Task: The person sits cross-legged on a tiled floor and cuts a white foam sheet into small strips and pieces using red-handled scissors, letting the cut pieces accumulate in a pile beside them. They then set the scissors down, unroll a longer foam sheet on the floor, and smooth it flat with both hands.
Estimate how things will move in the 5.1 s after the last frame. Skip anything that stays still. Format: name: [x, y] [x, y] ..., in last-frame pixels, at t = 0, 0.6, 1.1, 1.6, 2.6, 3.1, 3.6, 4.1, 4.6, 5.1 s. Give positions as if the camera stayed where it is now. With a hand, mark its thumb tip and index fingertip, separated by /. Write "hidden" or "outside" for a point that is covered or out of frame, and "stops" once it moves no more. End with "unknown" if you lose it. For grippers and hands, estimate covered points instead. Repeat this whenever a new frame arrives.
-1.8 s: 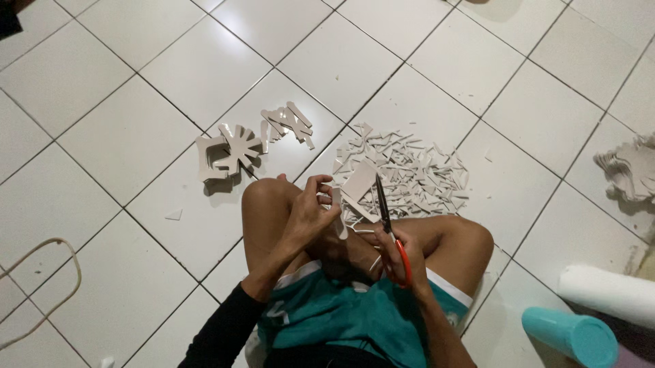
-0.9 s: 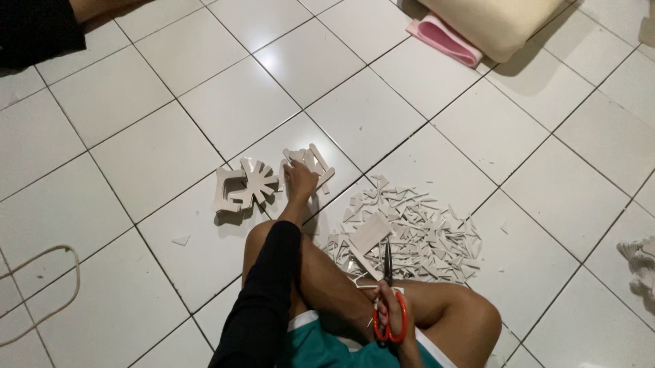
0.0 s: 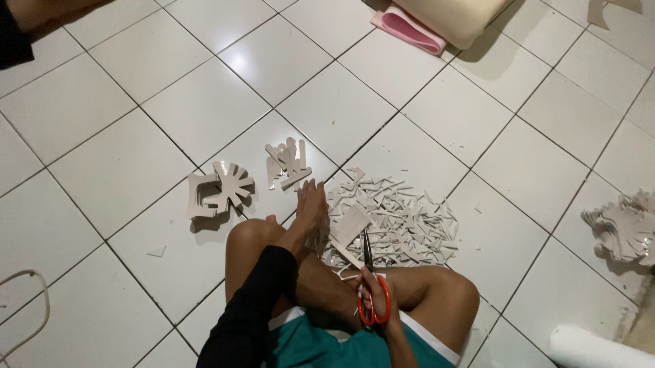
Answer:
red-handled scissors: [370, 279] [373, 274] [377, 275] [378, 279] [366, 301] [369, 302] [377, 304] [375, 306] [377, 298] [381, 294]
rounded white foam strip: [346, 254] [348, 254] [335, 230] [334, 218] [351, 235] [358, 238] [368, 265] [368, 274] [372, 293] [376, 307]
left hand: [327, 199]/[323, 180] [340, 250]/[350, 237] [342, 233]/[345, 226] [336, 232]/[336, 219] [350, 254]/[348, 226] [357, 258]/[354, 229] [362, 267]/[363, 242] [364, 264]/[364, 239] [366, 276]/[368, 254] [372, 290]/[377, 268]
right hand: [364, 269]/[358, 283] [373, 262]/[361, 274] [379, 262]/[362, 272] [372, 270]/[362, 276] [354, 303]/[346, 291] [357, 302]/[357, 316] [362, 301]/[353, 296] [360, 302]/[358, 320] [367, 298]/[360, 310] [371, 296]/[364, 291]

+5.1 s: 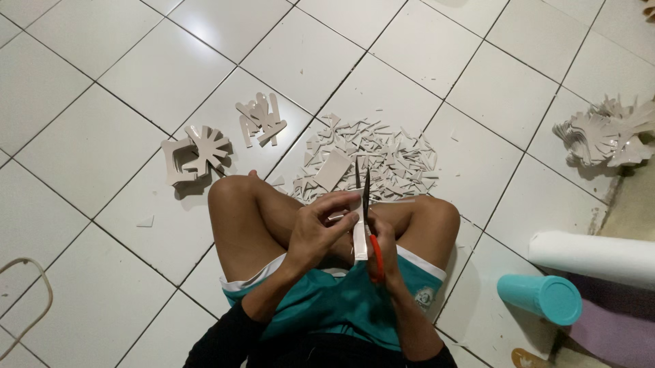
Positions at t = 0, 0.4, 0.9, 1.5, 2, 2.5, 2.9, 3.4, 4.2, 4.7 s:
rounded white foam strip: [359, 226] [348, 225] [335, 204] [317, 204] [316, 189] [320, 170] [328, 162] [342, 172] [348, 195] [335, 182]
left hand: [355, 216]/[358, 196] [346, 214]/[353, 194] [327, 205]/[345, 193] [342, 197]/[341, 184] [340, 194]/[327, 170] [336, 189]/[323, 169] [336, 189]/[329, 167] [343, 199]/[341, 169] [344, 199]/[342, 173] [327, 190]/[335, 172]
right hand: [357, 225]/[351, 224] [356, 226]/[352, 230] [355, 230]/[351, 230] [345, 214]/[340, 220] [348, 221]/[339, 222] [349, 225]/[345, 232] [348, 225]/[345, 238] [349, 227]/[341, 225] [349, 230]/[344, 232] [352, 236]/[345, 238]

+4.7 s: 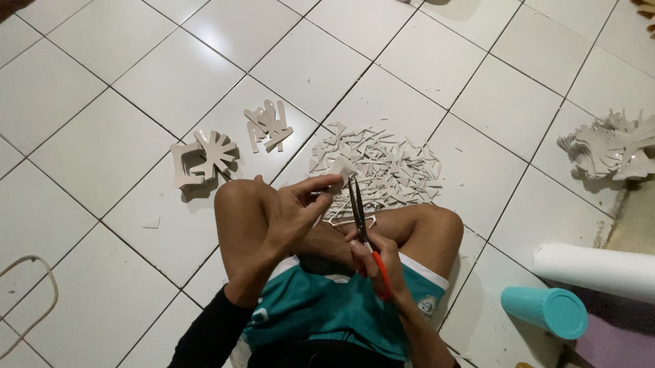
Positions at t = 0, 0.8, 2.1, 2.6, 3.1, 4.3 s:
red-handled scissors: [364, 237] [372, 234] [366, 232] [362, 235] [354, 225] [367, 231]
rounded white foam strip: [339, 188] [324, 197] [271, 135] stops
white foam sheet piece: [342, 170] [342, 170] [340, 178] [331, 163] [342, 154] [365, 182]
left hand: [331, 196]/[339, 178] [321, 204]/[326, 186] [329, 181]/[327, 172] [325, 182]/[319, 172] [333, 181]/[327, 156] [351, 194]/[349, 168]
right hand: [354, 241]/[347, 244] [364, 238]/[359, 246] [359, 223]/[355, 237] [355, 233]/[350, 240] [343, 226]/[338, 221] [351, 229]/[344, 230]

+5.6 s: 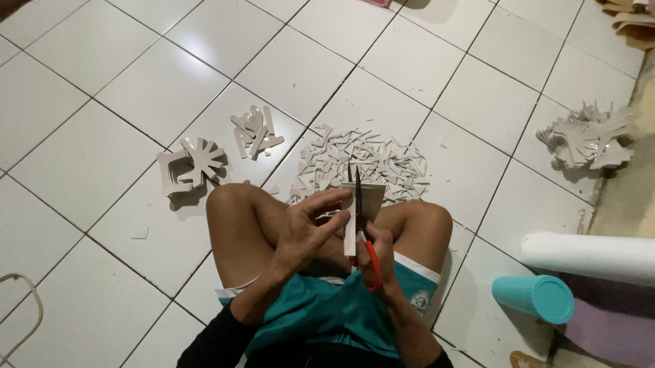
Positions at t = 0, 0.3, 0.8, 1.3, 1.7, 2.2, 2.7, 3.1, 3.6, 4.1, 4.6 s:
rounded white foam strip: hidden hidden hidden [325, 214] [320, 206] [315, 197] [319, 176] [329, 170] [339, 177] [342, 181] [353, 203]
left hand: [346, 214]/[349, 193] [345, 218]/[350, 198] [334, 213]/[346, 196] [320, 198]/[336, 182] [341, 199]/[341, 188] [337, 200]/[326, 174] [332, 195]/[321, 172] [330, 193]/[324, 176] [338, 201]/[335, 176] [340, 195]/[337, 168] [348, 203]/[347, 180]
right hand: [355, 232]/[349, 236] [354, 233]/[352, 237] [351, 234]/[342, 228] [352, 235]/[345, 233] [344, 222]/[343, 234] [345, 226]/[335, 233] [343, 229]/[331, 228] [343, 233]/[338, 238] [344, 230]/[336, 222] [347, 232]/[344, 250] [352, 233]/[348, 242]

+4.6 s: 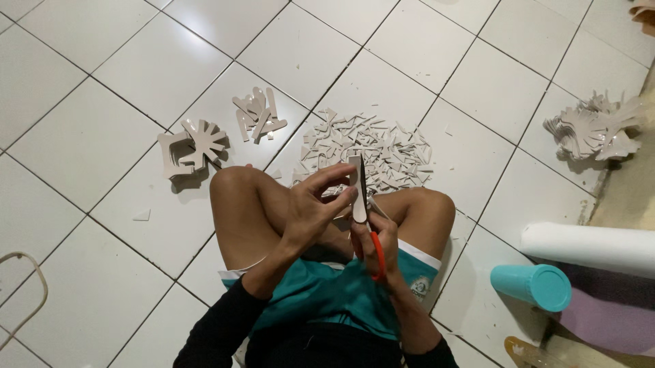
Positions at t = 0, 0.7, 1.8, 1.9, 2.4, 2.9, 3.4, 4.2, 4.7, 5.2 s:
red-handled scissors: [366, 219] [361, 216] [350, 217] [351, 218] [344, 217] [367, 218] [385, 210] [360, 223] [362, 220] [367, 220]
white foam sheet piece: hidden [351, 182] [351, 182] [351, 182] [351, 182] [351, 182] [356, 184] [338, 147] [349, 159] [358, 183]
rounded white foam strip: [357, 189] [318, 160] [311, 169] [309, 162] [276, 120] stops
left hand: [353, 190]/[352, 166] [325, 169]/[321, 155] [319, 169]/[309, 161] [316, 167]/[301, 153] [261, 242]/[223, 183] [274, 343]/[265, 318] [349, 181]/[346, 175] [340, 168]/[336, 151] [350, 181]/[345, 157] [354, 187]/[351, 162]
right hand: [355, 219]/[351, 229] [351, 218]/[346, 225] [341, 216]/[336, 229] [342, 216]/[337, 228] [336, 212]/[330, 226] [361, 212]/[351, 221] [383, 203]/[370, 211] [351, 224]/[347, 223] [351, 217]/[350, 232] [353, 219]/[351, 230]

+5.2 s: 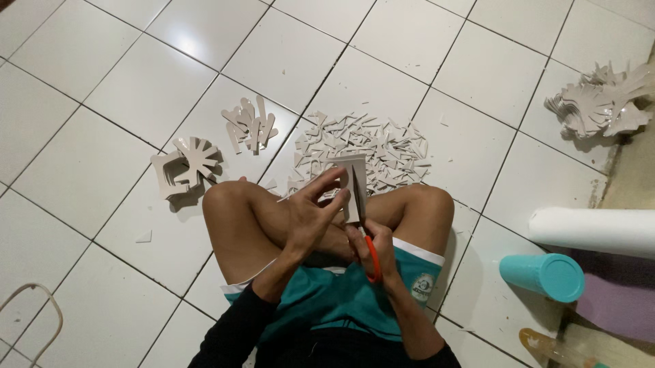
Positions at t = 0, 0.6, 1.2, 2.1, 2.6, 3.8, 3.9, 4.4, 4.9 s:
white foam sheet piece: [350, 188] [341, 188] [329, 199] [323, 165] [326, 167] [350, 207] [352, 211] [351, 222] [343, 215]
left hand: [346, 192]/[341, 167] [324, 197]/[336, 185] [322, 202]/[334, 187] [328, 187]/[322, 163] [332, 191]/[325, 165] [341, 198]/[340, 180] [345, 206]/[345, 190] [347, 214]/[349, 195] [333, 210]/[345, 195]
right hand: [349, 225]/[349, 236] [354, 237]/[350, 238] [360, 232]/[363, 240] [342, 228]/[337, 222] [345, 230]/[342, 232] [347, 227]/[348, 240] [352, 226]/[350, 236] [356, 226]/[353, 229] [352, 227]/[346, 230]

